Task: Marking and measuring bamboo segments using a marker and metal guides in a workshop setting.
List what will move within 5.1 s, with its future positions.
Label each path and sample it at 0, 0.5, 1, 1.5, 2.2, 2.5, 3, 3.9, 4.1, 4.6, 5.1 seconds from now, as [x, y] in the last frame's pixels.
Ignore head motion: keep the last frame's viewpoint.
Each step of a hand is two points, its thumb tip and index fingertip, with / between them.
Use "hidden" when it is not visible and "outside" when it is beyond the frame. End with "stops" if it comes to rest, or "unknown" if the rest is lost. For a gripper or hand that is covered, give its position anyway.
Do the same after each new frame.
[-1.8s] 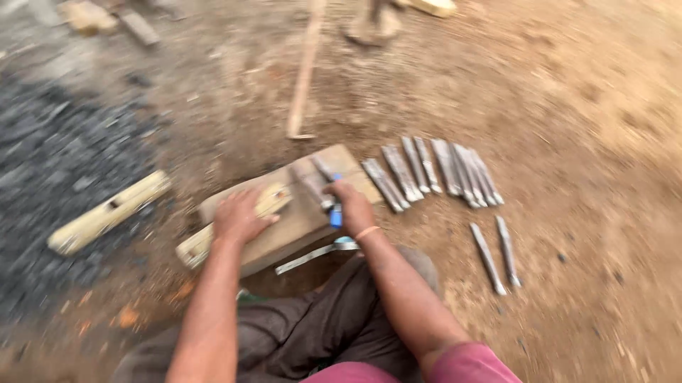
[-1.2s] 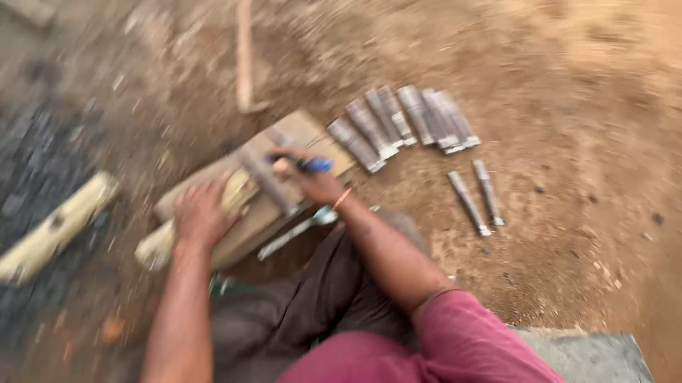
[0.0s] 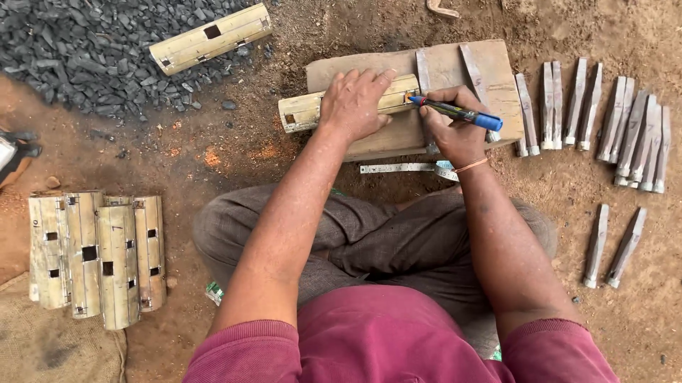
bamboo segment with square holes: [350, 103] [349, 100] [349, 98] [349, 99] [348, 98] [346, 98] [348, 98] [337, 102] [339, 93] [335, 104] [343, 98]
blue and black marker: [456, 112] [448, 109] [447, 110] [445, 112] [443, 110] [443, 112] [450, 107] [483, 106] [471, 96] [425, 131] [419, 131]
tapered metal guide bar: [426, 94] [426, 94] [426, 94] [426, 94] [426, 94] [426, 94] [426, 94] [454, 83] [448, 81] [406, 101] [408, 96]
left hand: [388, 123]/[390, 70] [387, 120]/[390, 67] [386, 119]/[391, 66] [384, 119]/[388, 68] [384, 119]/[389, 67] [383, 119]/[387, 68] [383, 118]/[388, 66] [375, 120]/[373, 70] [376, 112]/[373, 62] [377, 124]/[375, 70] [381, 121]/[381, 67]
right hand: [424, 106]/[433, 99] [418, 105]/[427, 95] [418, 104]/[426, 96] [416, 106]/[424, 99] [415, 105]/[423, 97] [415, 108]/[422, 101] [419, 101]/[426, 94] [456, 96]/[461, 76] [441, 94]/[454, 76] [403, 124]/[419, 106] [400, 122]/[417, 104]

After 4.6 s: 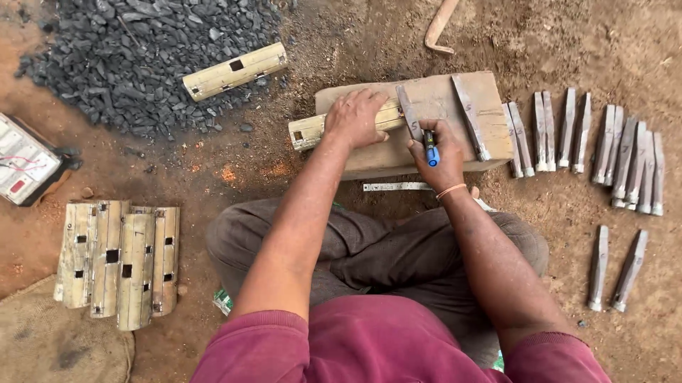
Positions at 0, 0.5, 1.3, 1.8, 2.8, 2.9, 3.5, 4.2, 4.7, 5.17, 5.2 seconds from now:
bamboo segment with square holes: [346, 124] [353, 119] [355, 116] [353, 115] [356, 126] [354, 114] [349, 111] stops
blue and black marker: [430, 147] [424, 147] [424, 144] [425, 143] [454, 117] [455, 122] [437, 139] [427, 144] [430, 142] [445, 111] [446, 112]
tapered metal guide bar: [411, 119] [413, 113] [413, 110] [412, 112] [435, 93] [435, 96] [416, 116] [413, 116] [414, 115] [438, 86] [439, 85]
left hand: [386, 143]/[383, 94] [389, 139]/[388, 90] [389, 136]/[388, 88] [388, 135]/[388, 87] [373, 147]/[368, 110] [371, 135]/[368, 95] [380, 122]/[366, 82] [379, 124]/[371, 81] stops
right hand: [410, 141]/[424, 124] [407, 139]/[422, 122] [408, 138]/[422, 120] [406, 139]/[422, 123] [437, 117]/[446, 102] [438, 123]/[445, 107] [423, 141]/[432, 124] [417, 142]/[428, 124] [419, 142]/[430, 124] [445, 104]/[451, 94] [444, 102]/[450, 93]

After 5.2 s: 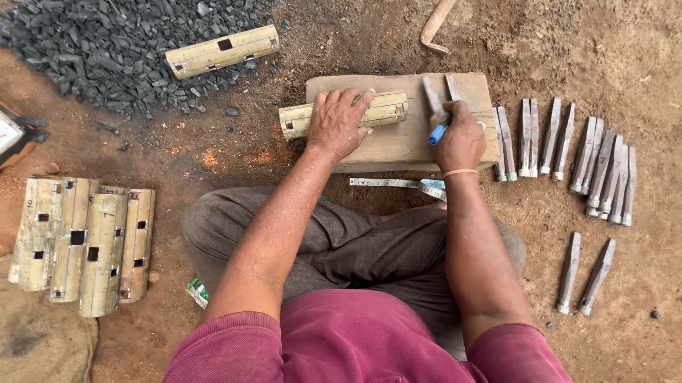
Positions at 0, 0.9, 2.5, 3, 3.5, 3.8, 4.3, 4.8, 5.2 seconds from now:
bamboo segment with square holes: [343, 115] [343, 115] hidden hidden [415, 140] [373, 140] [380, 128] stops
blue and black marker: [439, 130] [425, 130] hidden hidden hidden outside [533, 119] [505, 131] [492, 134]
tapered metal guide bar: [435, 102] [474, 124] stops
tapered metal guide bar: [455, 96] [455, 96] [455, 96] [455, 96] [455, 96] [455, 96] [455, 96] [503, 104] [499, 102]
left hand: [368, 133]/[370, 91] [368, 132]/[369, 91] [329, 168]/[301, 143] unknown
right hand: [438, 120]/[445, 111] [405, 122]/[411, 114] unknown

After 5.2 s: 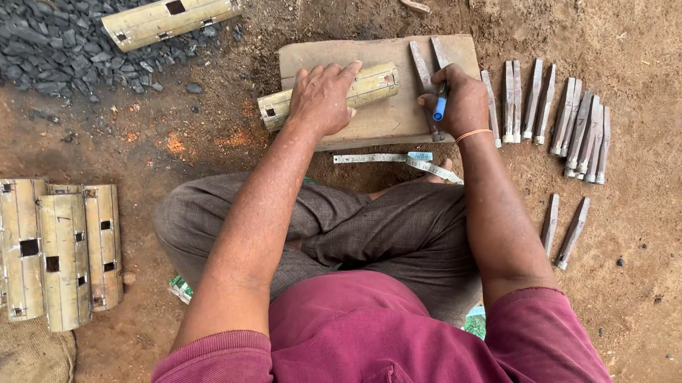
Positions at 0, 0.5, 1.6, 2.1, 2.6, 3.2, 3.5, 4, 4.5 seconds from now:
blue and black marker: [441, 101] [447, 91] [463, 92] [446, 90] [432, 90] [540, 98] [456, 98] [450, 92] [476, 95]
tapered metal guide bar: [443, 66] [443, 65] [444, 86] [438, 69] [418, 89] [421, 90] [421, 90] [421, 90] [439, 89]
left hand: [349, 115]/[353, 64] [353, 114]/[353, 62] [349, 116]/[351, 63] [347, 113]/[345, 59] [346, 112]/[341, 58] [347, 109]/[339, 56] [348, 111]/[340, 56] [347, 112]/[338, 58] [350, 109]/[345, 53]
right hand: [421, 99]/[438, 81] [427, 90]/[442, 76] [441, 93]/[460, 74] [439, 84]/[447, 72] [415, 87]/[430, 72] [521, 68]/[541, 69] [434, 93]/[445, 79] [429, 97]/[434, 80] [446, 96]/[455, 76]

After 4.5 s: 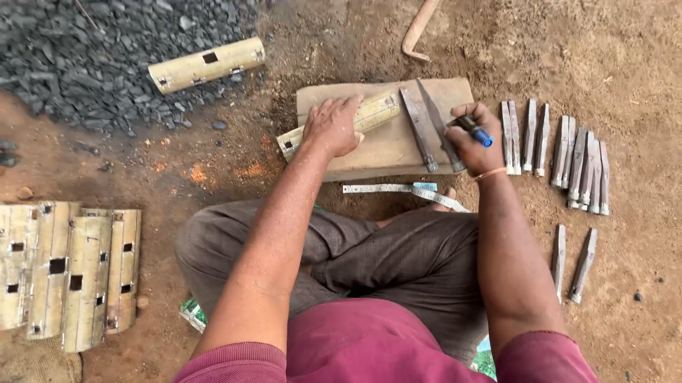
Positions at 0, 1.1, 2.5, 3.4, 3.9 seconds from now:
bamboo segment with square holes: [339, 126] [326, 109] [331, 114] [329, 113] [318, 128]
blue and black marker: [474, 130] [438, 161] [411, 150] [415, 151] [451, 140]
tapered metal guide bar: [440, 124] [409, 127] [396, 126] [386, 129] [435, 116]
left hand: [360, 141]/[356, 94] [352, 130]/[349, 87] [365, 133]/[359, 87] [347, 129]/[341, 75] [343, 148]/[344, 98]
right hand: [447, 131]/[454, 114] [422, 155]/[432, 142] [418, 125]/[408, 130] [399, 150]/[411, 136] [442, 132]/[452, 122]

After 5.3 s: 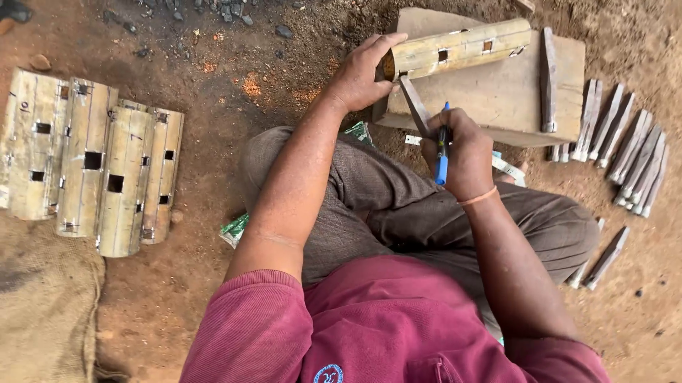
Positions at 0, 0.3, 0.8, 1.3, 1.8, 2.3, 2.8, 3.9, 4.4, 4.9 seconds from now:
bamboo segment with square holes: [458, 49] [455, 56] [448, 52] [451, 50] [446, 59] [448, 55] [405, 59] [492, 20] [490, 9] [492, 10]
blue and black marker: [443, 146] [432, 145] [503, 137] outside [542, 69] [458, 54] [418, 61] [528, 31] [487, 62] [491, 60]
tapered metal guide bar: [416, 106] [411, 106] [471, 113] [514, 98] stops
left hand: [394, 85]/[404, 33] [386, 85]/[402, 38] [393, 94]/[396, 51] [389, 85]/[392, 43] [389, 98]/[394, 54] [386, 100]/[389, 42] [402, 127]/[407, 44] [441, 75]/[447, 15] [440, 63]/[443, 3] [441, 63]/[446, 2]
right hand: [429, 141]/[437, 126] [420, 135]/[429, 118] [496, 119]/[495, 119] [676, 79]/outside [641, 71]/outside [442, 59]/[457, 31] [423, 52]/[415, 38] [489, 29]/outside [448, 50]/[467, 40] [449, 48]/[470, 37]

